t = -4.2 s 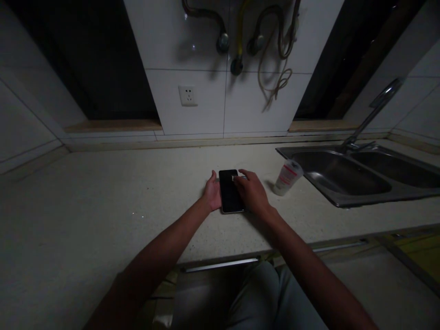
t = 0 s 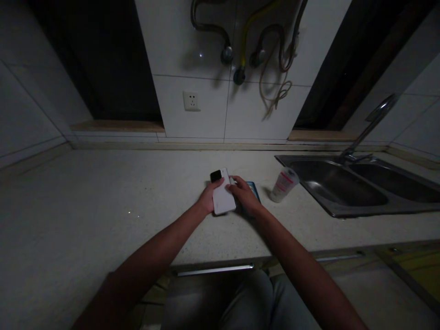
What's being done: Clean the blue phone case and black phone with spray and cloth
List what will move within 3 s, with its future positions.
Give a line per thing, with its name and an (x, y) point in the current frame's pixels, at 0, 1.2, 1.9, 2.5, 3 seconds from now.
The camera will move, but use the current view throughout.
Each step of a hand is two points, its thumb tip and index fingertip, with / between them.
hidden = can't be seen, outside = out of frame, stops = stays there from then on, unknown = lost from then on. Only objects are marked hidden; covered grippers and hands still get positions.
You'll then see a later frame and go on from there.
small white cloth: (232, 182) (219, 182) (234, 173) (221, 184) (223, 194)
left hand: (224, 180)/(229, 182) (211, 174)/(232, 178) (222, 177)/(237, 179) (215, 174)/(236, 178) (206, 176)/(221, 173)
right hand: (227, 186)/(226, 180) (226, 199)/(212, 193) (237, 189)/(228, 181) (226, 201)/(214, 197) (231, 203)/(225, 202)

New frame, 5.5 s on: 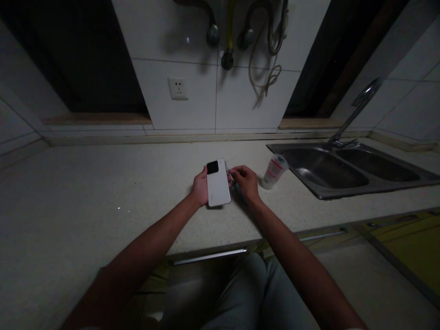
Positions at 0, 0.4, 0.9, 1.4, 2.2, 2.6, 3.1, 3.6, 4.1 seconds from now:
smartphone with black screen and white back: (218, 183) (212, 177) (204, 174) (210, 177) (224, 188) (226, 184) (228, 183) stops
blue phone case: (245, 180) (245, 180) (245, 180) (239, 185) (237, 189) (236, 188) (237, 183) (231, 186) (232, 187)
small white cloth: hidden (229, 179) (222, 185) (215, 203) stops
left hand: (207, 167)/(226, 167) (196, 161)/(215, 160) (191, 157)/(208, 159) (209, 160)/(214, 166) (220, 182)/(225, 176) (224, 181)/(229, 175) (225, 180)/(225, 173) (223, 178)/(222, 172) (225, 182)/(222, 183)

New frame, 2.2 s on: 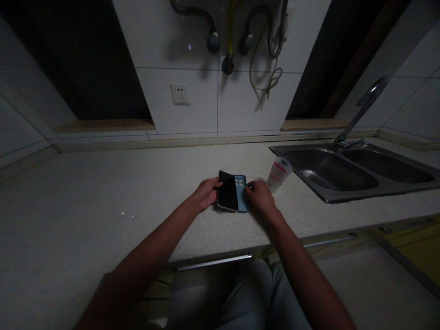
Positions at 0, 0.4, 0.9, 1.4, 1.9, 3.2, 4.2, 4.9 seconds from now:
smartphone with black screen and white back: (228, 192) (229, 188) (232, 187) (232, 187) (233, 190) (230, 190) (227, 188) (206, 187)
blue phone case: (240, 193) (239, 192) (241, 187) (234, 191) (234, 192) (230, 191) (227, 190) (206, 189)
left hand: (223, 186)/(228, 179) (227, 185)/(232, 178) (228, 184)/(228, 176) (226, 182)/(225, 176) (228, 186)/(225, 187) (216, 173)/(218, 177) (218, 172)/(217, 177) (198, 170)/(194, 175)
right hand: (246, 187)/(244, 189) (240, 186)/(239, 183) (234, 187)/(236, 182) (236, 185)/(233, 181) (233, 184)/(232, 183) (232, 184)/(231, 187) (227, 205)/(228, 185) (220, 207)/(216, 196)

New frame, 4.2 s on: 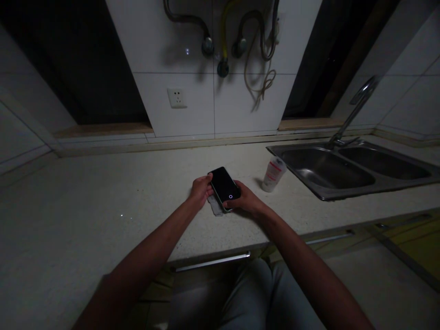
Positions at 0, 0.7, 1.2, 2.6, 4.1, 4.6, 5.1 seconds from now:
smartphone with black screen and white back: (224, 188) (203, 188) hidden (208, 197) (210, 190) (215, 191) (214, 189)
blue phone case: (224, 190) (203, 190) hidden (208, 199) (210, 192) (216, 193) (214, 191)
small white cloth: (216, 207) (219, 205) (230, 188) stops
left hand: (215, 173)/(214, 178) (195, 171)/(192, 176) unknown
right hand: (224, 205)/(225, 185) (217, 207)/(213, 196) (232, 191)/(231, 192) (241, 188)/(241, 194) (238, 188)/(240, 195) stops

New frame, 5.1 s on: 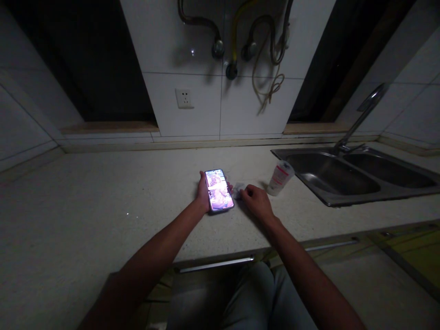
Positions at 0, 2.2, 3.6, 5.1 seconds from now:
smartphone with black screen and white back: (219, 191) (224, 182) (223, 194) (202, 181)
blue phone case: (219, 192) (228, 181) (222, 179) (226, 185)
right hand: (241, 190)/(244, 198) (233, 190)/(230, 191) (234, 197)/(230, 191) (236, 194)/(234, 185)

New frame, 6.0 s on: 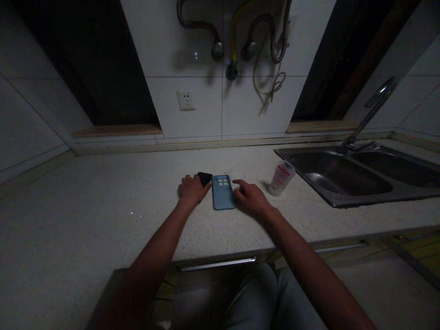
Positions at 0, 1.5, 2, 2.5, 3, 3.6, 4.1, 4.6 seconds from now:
smartphone with black screen and white back: (204, 181) (199, 190) stops
small white cloth: hidden (240, 186) (242, 185) (243, 187) (240, 190) (233, 193) (229, 189) (237, 194)
translucent bottle with pink label: (281, 178) (281, 178) (281, 178) (281, 178) (281, 178) (281, 178) (273, 180) (259, 183)
left hand: (211, 183)/(197, 178) (250, 215)/(244, 218) (220, 190)/(213, 183) (221, 187)/(218, 181) (243, 186)/(240, 186) (238, 182)/(235, 193) (235, 190)/(234, 184) (255, 192)/(247, 191)
right hand: (235, 191)/(232, 183) (241, 189)/(240, 189) (243, 189)/(244, 190) (245, 182)/(245, 184) (245, 181)/(245, 184) (295, 175)/(304, 173) (272, 174)/(268, 176) (268, 180)/(256, 177)

